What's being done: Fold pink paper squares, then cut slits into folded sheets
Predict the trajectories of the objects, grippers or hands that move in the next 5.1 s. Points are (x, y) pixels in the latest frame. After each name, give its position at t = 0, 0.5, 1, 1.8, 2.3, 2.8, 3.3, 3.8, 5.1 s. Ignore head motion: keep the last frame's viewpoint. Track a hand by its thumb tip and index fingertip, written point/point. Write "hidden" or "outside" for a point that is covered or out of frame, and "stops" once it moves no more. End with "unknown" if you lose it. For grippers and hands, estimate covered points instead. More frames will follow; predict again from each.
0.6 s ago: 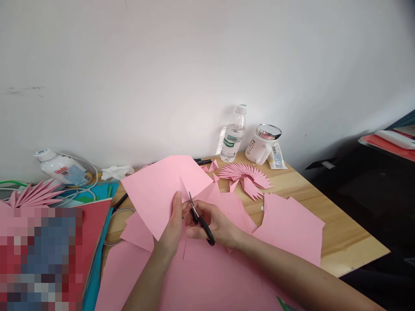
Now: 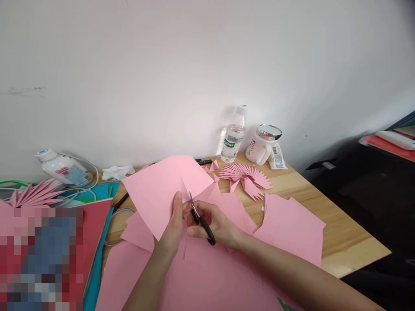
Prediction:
right hand: (191, 243)/(189, 219) (189, 238)/(190, 218) (188, 237)/(190, 221) (189, 235)/(189, 225) (190, 235)/(185, 216) (189, 234)/(184, 216) (189, 231)/(186, 218) (190, 230)/(190, 216) (191, 227)/(191, 207)

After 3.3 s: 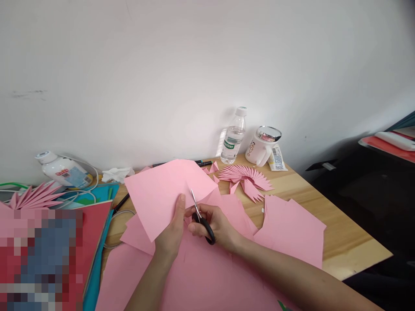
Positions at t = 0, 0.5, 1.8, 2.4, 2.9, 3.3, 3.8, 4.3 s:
pink paper sheet: (169, 194) (170, 195) (174, 195) (174, 194) (180, 193) stops
left hand: (181, 194)/(173, 192) (185, 198)/(177, 194) (187, 197)/(176, 190) (187, 199)/(177, 192) (190, 199)/(182, 194) stops
right hand: (189, 233)/(186, 220) (190, 232)/(190, 218) (191, 229)/(191, 209) (190, 229)/(193, 210) (192, 227)/(191, 205) (192, 225)/(193, 204) (191, 224)/(194, 203) (191, 223)/(194, 209)

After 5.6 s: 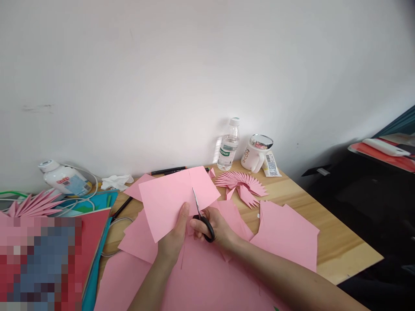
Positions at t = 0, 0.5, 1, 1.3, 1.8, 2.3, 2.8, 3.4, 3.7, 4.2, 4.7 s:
black-handled scissors: (202, 219) (201, 219) (200, 241) (220, 194) (218, 194) (217, 205) (221, 194) (209, 211) (210, 213) stops
pink paper sheet: (178, 200) (180, 199) (157, 196) (142, 194) (128, 197) (175, 200) (181, 194) (188, 195) stops
pink square with diagonal crease: hidden hidden hidden (178, 200) (192, 197) hidden hidden hidden hidden hidden hidden
right hand: (188, 226)/(198, 235) (187, 227)/(198, 236) (195, 263)/(185, 250) (209, 192)/(209, 188) (207, 197)/(208, 191) (203, 204)/(206, 190) (208, 193)/(207, 186) (193, 219)/(196, 211) (192, 218)/(194, 210) (194, 218)/(195, 213) (193, 217)/(197, 216)

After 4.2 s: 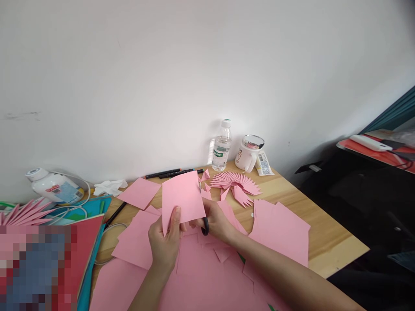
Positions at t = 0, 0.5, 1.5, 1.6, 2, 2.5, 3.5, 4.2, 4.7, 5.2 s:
black-handled scissors: (204, 217) (205, 217) (227, 186) (227, 187) (216, 191) (215, 193) (223, 195) (215, 196) (214, 196) (201, 221)
pink paper sheet: (183, 200) (182, 200) (206, 194) (205, 194) (199, 209) (200, 221) stops
pink square with diagonal crease: hidden hidden (182, 203) (181, 205) (152, 184) (191, 206) (188, 189) (187, 205) (173, 204) (172, 205)
left hand: (180, 209)/(182, 233) (181, 208)/(183, 232) (199, 223)/(200, 214) (192, 219)/(195, 222) (146, 202)/(145, 203) (164, 207)/(166, 206) (184, 206)/(190, 205) (174, 205)/(171, 196) (163, 204)/(164, 206) unknown
right hand: (187, 221)/(189, 216) (186, 220)/(191, 219) (218, 182)/(220, 176) (218, 183)/(220, 177) (212, 192)/(211, 185) (206, 187)/(199, 191) (206, 195)/(212, 187) (201, 201)/(202, 184) (198, 200)/(198, 188) (189, 236)/(189, 229)

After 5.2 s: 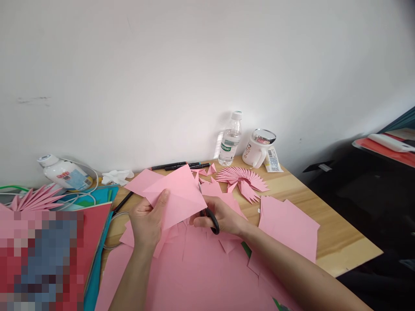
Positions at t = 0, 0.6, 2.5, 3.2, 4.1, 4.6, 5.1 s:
black-handled scissors: (207, 213) (207, 212) (212, 203) (207, 204) (206, 205) (219, 192) (219, 198)
pink square with diagonal crease: (178, 196) (176, 196) (207, 222) stops
pink sheet with center fold: (128, 235) (128, 235) (128, 235) (136, 228) (138, 223) (176, 205) (184, 217)
right hand: (196, 227)/(196, 220) (195, 228)/(196, 219) (200, 201)/(202, 194) (200, 206)/(198, 197) (197, 205)/(197, 199) (211, 186)/(207, 182) (204, 199)/(205, 189)

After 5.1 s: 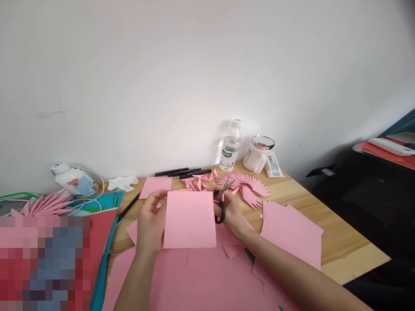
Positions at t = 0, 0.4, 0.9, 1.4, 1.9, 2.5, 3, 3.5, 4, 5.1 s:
black-handled scissors: (222, 203) (224, 203) (220, 203) (201, 231) stops
pink sheet with center fold: (189, 219) (192, 195) (182, 196) (156, 193) (168, 195) (170, 198) stops
left hand: (173, 196)/(169, 193) (218, 232)/(214, 200) (182, 196)/(174, 186) (172, 194)/(161, 184) (176, 197)/(170, 193) (179, 201)/(172, 199) (180, 202)/(172, 199) (180, 203)/(173, 199) stops
right hand: (207, 204)/(208, 194) (218, 203)/(215, 193) (219, 202)/(214, 193) (191, 256)/(189, 236) (189, 255)/(185, 231) (190, 250)/(188, 228) (190, 251)/(188, 228) (191, 251)/(189, 229) (191, 254)/(188, 228) (190, 250)/(189, 232)

